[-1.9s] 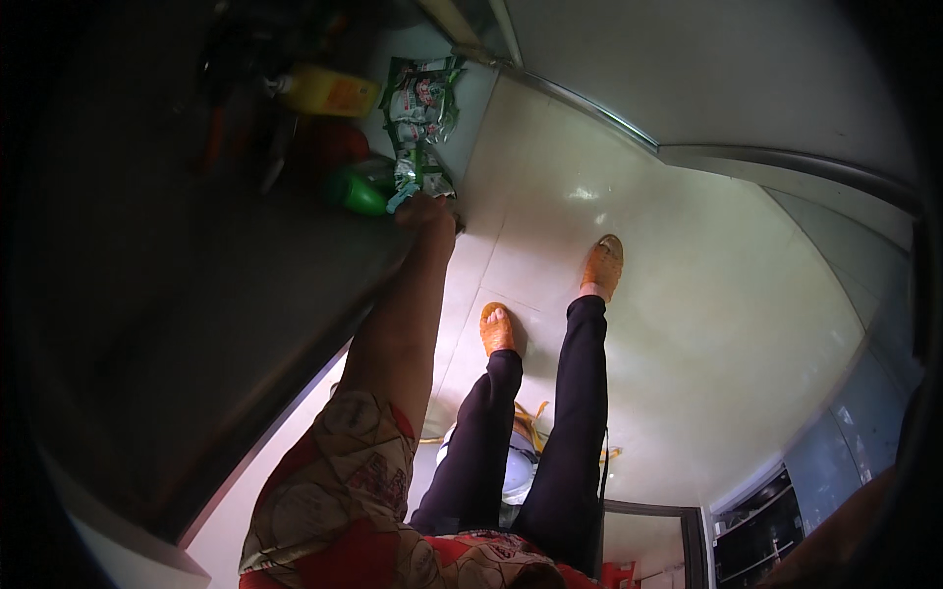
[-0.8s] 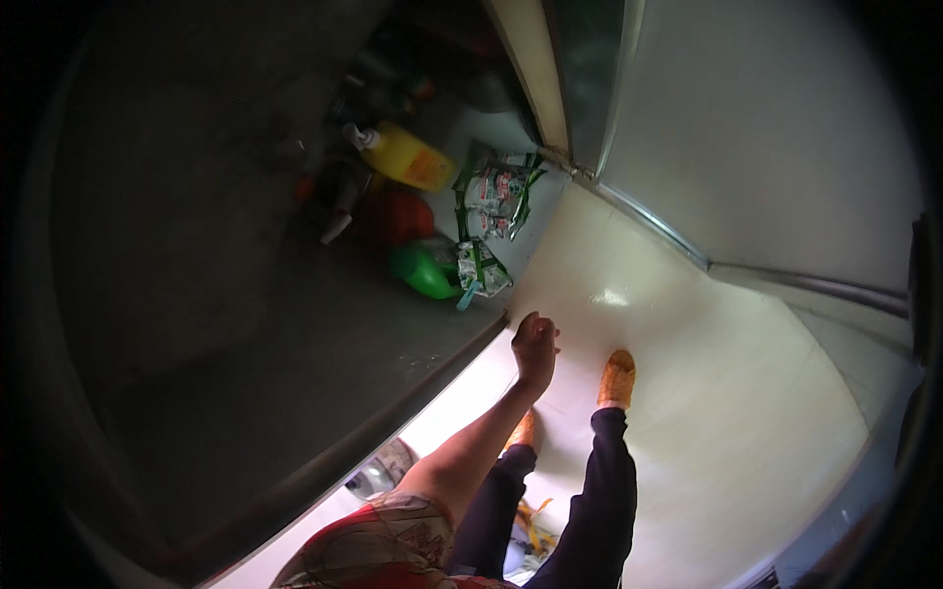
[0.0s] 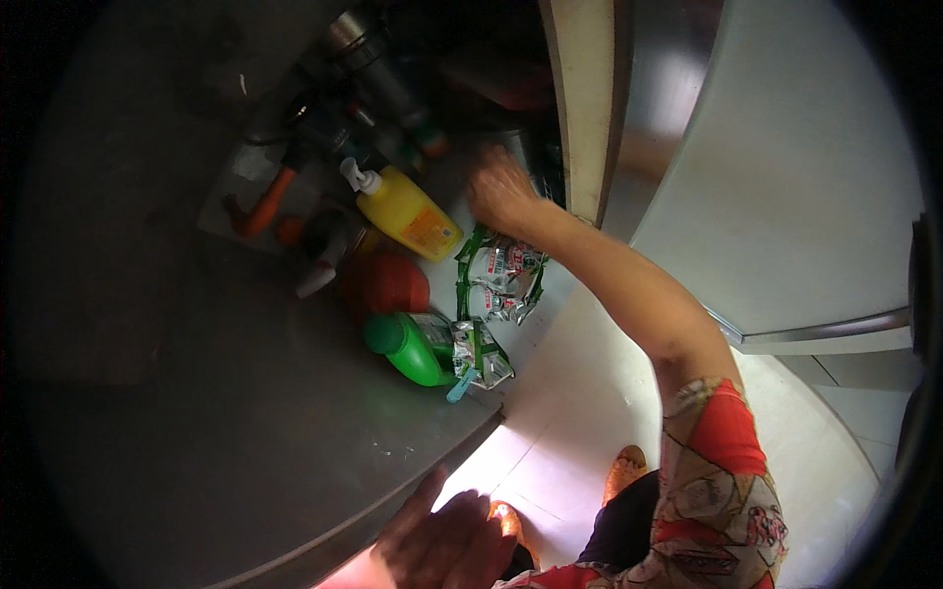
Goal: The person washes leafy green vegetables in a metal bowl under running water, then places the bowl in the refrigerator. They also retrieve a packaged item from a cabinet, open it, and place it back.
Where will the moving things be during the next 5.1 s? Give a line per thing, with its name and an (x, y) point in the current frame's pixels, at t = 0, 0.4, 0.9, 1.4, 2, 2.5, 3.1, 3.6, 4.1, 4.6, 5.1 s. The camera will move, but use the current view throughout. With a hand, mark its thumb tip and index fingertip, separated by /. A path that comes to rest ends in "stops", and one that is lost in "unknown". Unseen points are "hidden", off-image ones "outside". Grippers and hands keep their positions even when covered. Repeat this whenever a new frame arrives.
gold foil sachet: hidden hidden hidden (468, 173) (527, 292) (520, 357) (528, 369) (520, 357) (533, 357) (526, 372) (515, 396)
orange clothespin: hidden hidden hidden (446, 183) (534, 331) (559, 323) (560, 325) (635, 361) (607, 386) (599, 411) (589, 410)
left hand: (501, 547)/(497, 521) (433, 563)/(401, 532) (452, 566)/(424, 538) (450, 550)/(415, 528) (462, 472)/(453, 432) (497, 378)/(497, 341) (514, 371)/(518, 341) (504, 366)/(508, 338) (512, 374)/(517, 342) (497, 365)/(499, 349) (488, 365)/(502, 370)
right hand: (471, 190)/(476, 174) (437, 146)/(447, 131) (448, 140)/(449, 125) (469, 185)/(468, 166) (576, 304)/(560, 287) (583, 350)/(542, 356) (585, 296)/(564, 280) (618, 297)/(608, 275) (566, 327)/(567, 335) (553, 359)/(556, 366) (544, 363)/(543, 366)

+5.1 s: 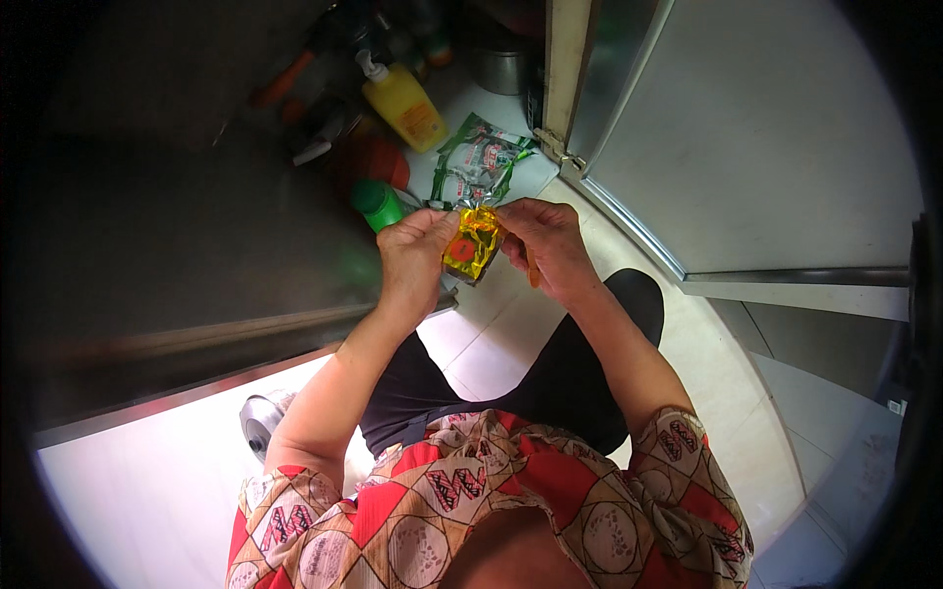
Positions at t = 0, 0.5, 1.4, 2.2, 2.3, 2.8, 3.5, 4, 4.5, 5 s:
gold foil sachet: (471, 244) (464, 228) (553, 185) (556, 159) stops
orange clothespin: (532, 268) (504, 285) (554, 220) hidden hidden hidden (544, 204) stops
left hand: (453, 213)/(464, 221) (433, 205)/(439, 199) (315, 397)/(301, 380) (308, 371)/(303, 356) (309, 375)/(304, 359) (309, 374)/(303, 354) (308, 370)/(304, 350) (309, 383)/(302, 363) (308, 374)/(306, 368) (310, 375)/(300, 368)
right hand: (500, 220)/(499, 223) (492, 226)/(484, 224) (557, 194)/(555, 204) (557, 177)/(560, 179) (559, 182)/(560, 177) (554, 178)/(557, 176) (552, 168)/(551, 178) (565, 169)/(560, 172) (559, 168)/(557, 173) (555, 168)/(554, 175)

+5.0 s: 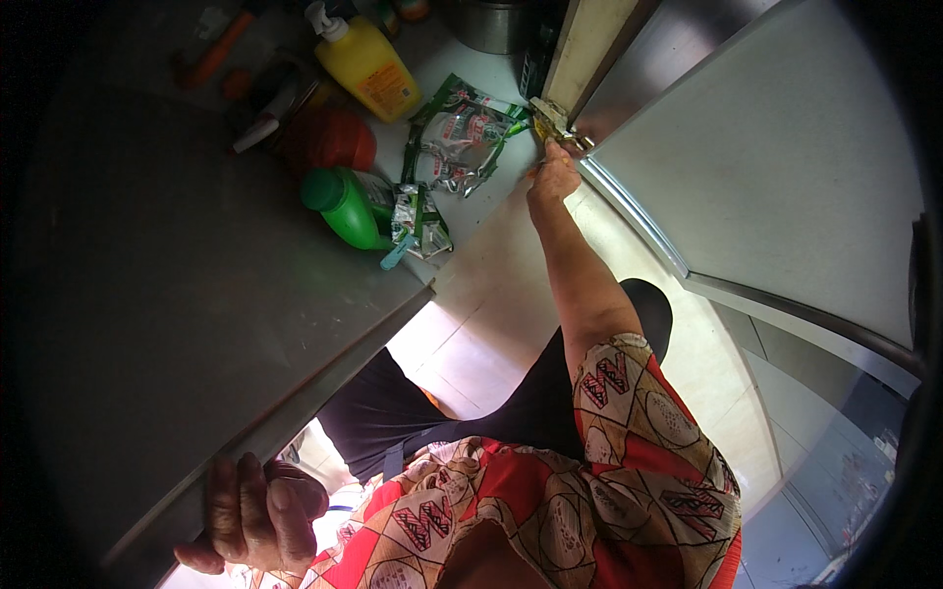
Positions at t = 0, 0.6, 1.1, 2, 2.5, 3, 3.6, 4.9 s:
gold foil sachet: (544, 130) (535, 134) (536, 131) (534, 134) (529, 150) (537, 136) (532, 139) (528, 137)
left hand: (279, 492)/(266, 491) (280, 491)/(264, 477) (271, 471)/(261, 467) (267, 463)/(251, 453) (262, 465)/(248, 451) (267, 462)/(255, 447) (264, 462)/(243, 441) (320, 430)/(332, 396)
right hand: (549, 141)/(548, 150) (538, 140)/(550, 146) (539, 141)/(541, 147) (536, 143)/(546, 145) (530, 154)/(532, 149) (543, 144)/(549, 143) stops

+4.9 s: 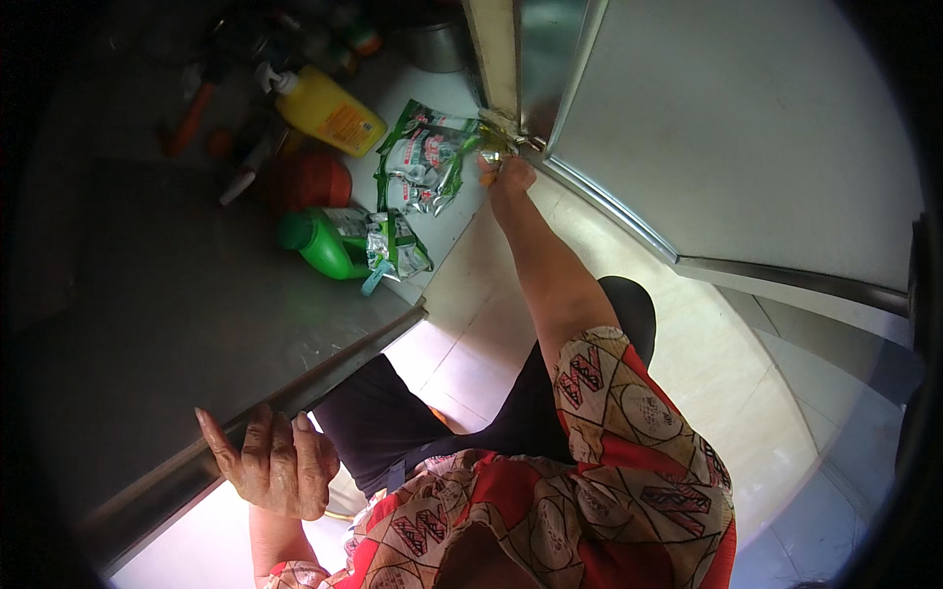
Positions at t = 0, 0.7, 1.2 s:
gold foil sachet: (495, 147) (498, 149) (494, 172)
orange clothespin: (488, 177) (491, 178) (493, 229)
left hand: (291, 440)/(293, 409) (287, 435)/(295, 404) (320, 437)/(320, 415)
right hand: (511, 153)/(503, 149) (511, 155)/(510, 150) (503, 197)/(503, 182)

